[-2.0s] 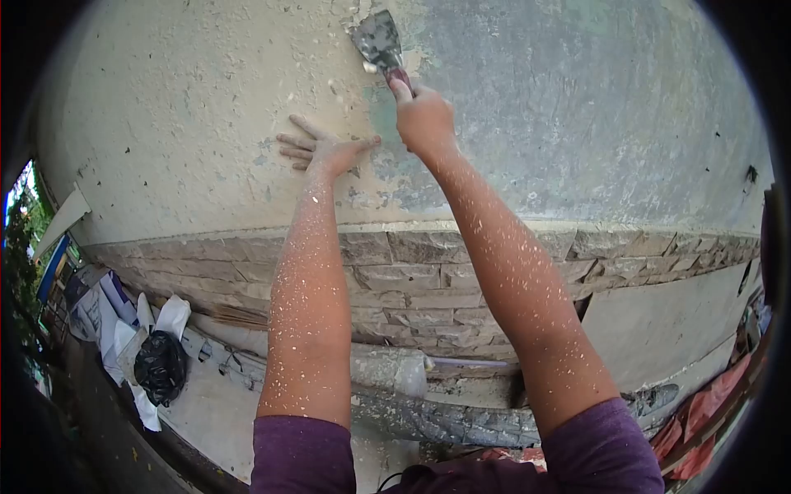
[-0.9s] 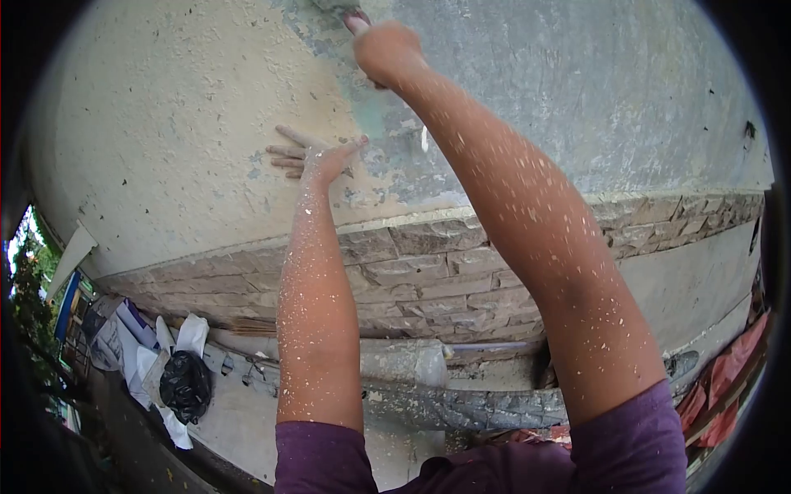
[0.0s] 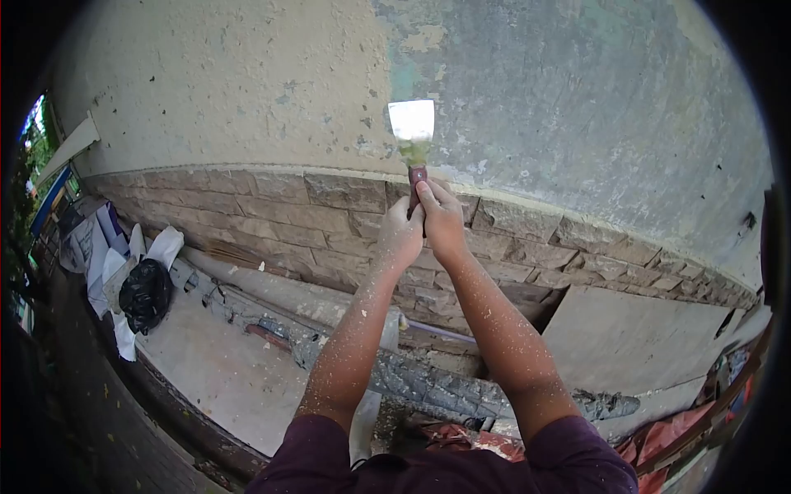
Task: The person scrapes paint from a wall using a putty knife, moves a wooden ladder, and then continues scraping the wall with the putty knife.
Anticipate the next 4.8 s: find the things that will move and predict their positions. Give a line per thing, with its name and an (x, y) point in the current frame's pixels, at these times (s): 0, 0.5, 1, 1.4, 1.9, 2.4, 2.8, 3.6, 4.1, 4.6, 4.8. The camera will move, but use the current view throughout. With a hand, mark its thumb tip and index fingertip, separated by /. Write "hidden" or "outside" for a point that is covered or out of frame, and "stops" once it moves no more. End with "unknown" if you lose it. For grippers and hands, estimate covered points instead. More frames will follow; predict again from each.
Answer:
metal putty knife with dark red handle: (415, 151) (375, 155) (376, 62) (382, 98) (410, 52) (411, 124) (366, 194) (366, 186) (374, 174) (372, 185) (377, 185)
left hand: (420, 200)/(420, 199) (381, 180)/(370, 156) (386, 92)/(373, 75) (391, 131)/(380, 109) (412, 87)/(404, 63) (418, 157)/(408, 131) (374, 217)/(362, 197) (371, 211)/(362, 190) (378, 196)/(370, 173) (379, 206)/(371, 185) (382, 208)/(375, 186)
right hand: (420, 185)/(417, 182) (458, 76)/(477, 42) unknown

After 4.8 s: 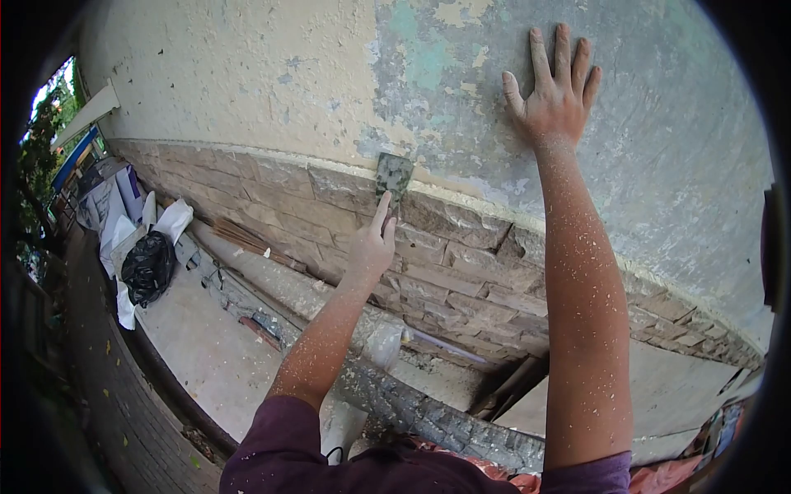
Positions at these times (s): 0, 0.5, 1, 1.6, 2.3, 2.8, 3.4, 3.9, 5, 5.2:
metal putty knife with dark red handle: (389, 191) (393, 189) (390, 142) (345, 117) outside (360, 84) outside (384, 59) (453, 6) (392, 146)
left hand: (392, 220)/(386, 192) (397, 218)/(389, 190) (398, 174)/(387, 142) (354, 145)/(341, 117) outside (357, 120)/(352, 89) outside (393, 92)/(377, 64) (460, 47)/(444, 12) (398, 182)/(385, 150)

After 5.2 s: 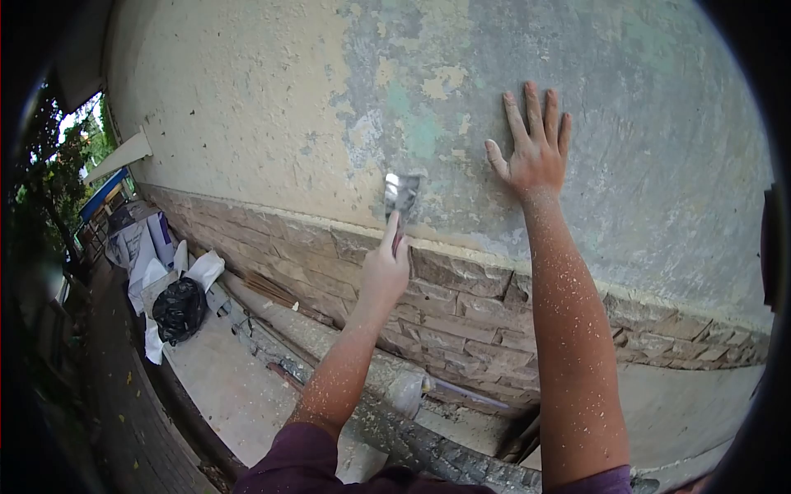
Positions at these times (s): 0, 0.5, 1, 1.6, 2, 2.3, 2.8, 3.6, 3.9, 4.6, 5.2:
metal putty knife with dark red handle: (398, 211) (314, 133) (328, 206) (332, 107) outside (322, 119) outside outside (402, 23) outside (386, 80)
left hand: (405, 242)/(393, 214) (323, 157)/(311, 139) (335, 229)/(329, 208) (335, 133)/(329, 112) outside (324, 140)/(318, 120) outside outside (406, 40)/(395, 18) outside (391, 110)/(378, 84)

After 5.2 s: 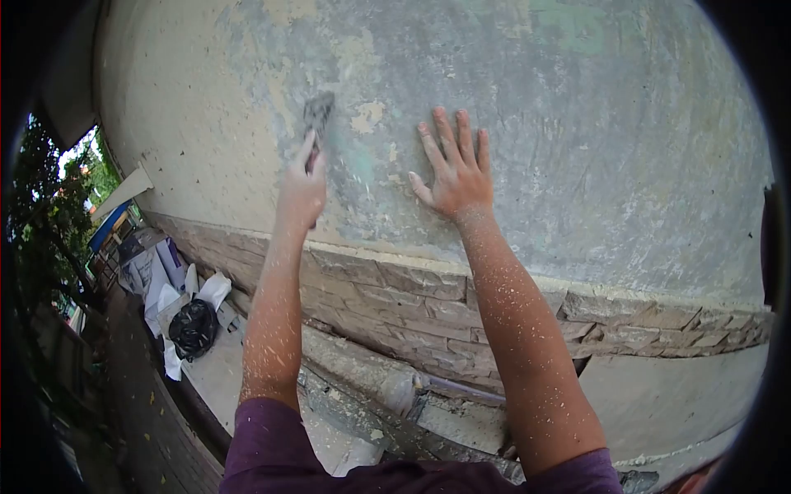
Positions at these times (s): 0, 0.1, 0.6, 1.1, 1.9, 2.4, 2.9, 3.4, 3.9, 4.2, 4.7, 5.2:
metal putty knife with dark red handle: (315, 128) (322, 202) (290, 181) (264, 160) (259, 181) (302, 244) (293, 232) (269, 218) (319, 157) (297, 122) (306, 139) (257, 127)
left hand: (321, 155)/(311, 132) (328, 224)/(318, 204) (298, 205)/(290, 185) (271, 177)/(264, 161) (262, 197)/(258, 183) (310, 259)/(301, 242) (299, 243)/(296, 234) (278, 220)/(276, 214) (330, 176)/(318, 152) (308, 141)/(294, 120) (319, 165)/(304, 141) (264, 141)/(256, 128)

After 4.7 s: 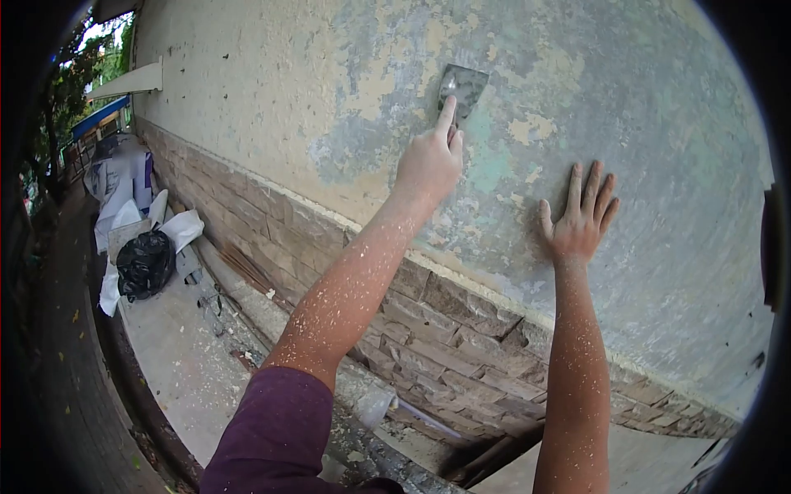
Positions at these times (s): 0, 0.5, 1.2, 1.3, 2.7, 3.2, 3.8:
metal putty knife with dark red handle: (455, 109) (389, 60) (475, 56) (486, 34) outside outside (628, 1)
left hand: (458, 145)/(447, 109) (393, 80)/(381, 61) (478, 63)/(471, 31) (484, 57)/(475, 26) outside outside (640, 7)/outside

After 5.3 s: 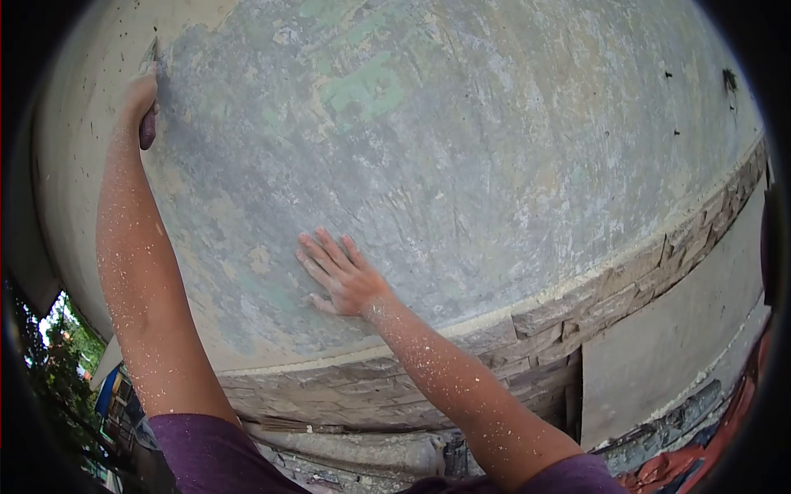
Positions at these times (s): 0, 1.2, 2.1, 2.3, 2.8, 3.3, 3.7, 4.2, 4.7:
metal putty knife with dark red handle: (151, 74) (432, 414) (420, 336) (414, 336) (403, 343) (389, 344) (382, 349) (358, 346) (326, 359)
left hand: (157, 66)/(157, 78) (434, 430)/(434, 420) (401, 489)/(400, 480) (412, 468)/(411, 457) (331, 368)/(336, 378) (337, 366)/(331, 386) stops
right hand: (312, 299)/(301, 251) (434, 454)/(430, 445) (440, 342)/(453, 327) (429, 343)/(446, 331) (418, 353)/(436, 341) (406, 353)/(422, 342) (395, 359)/(412, 348) (369, 358)/(384, 350) (340, 364)/(356, 355)

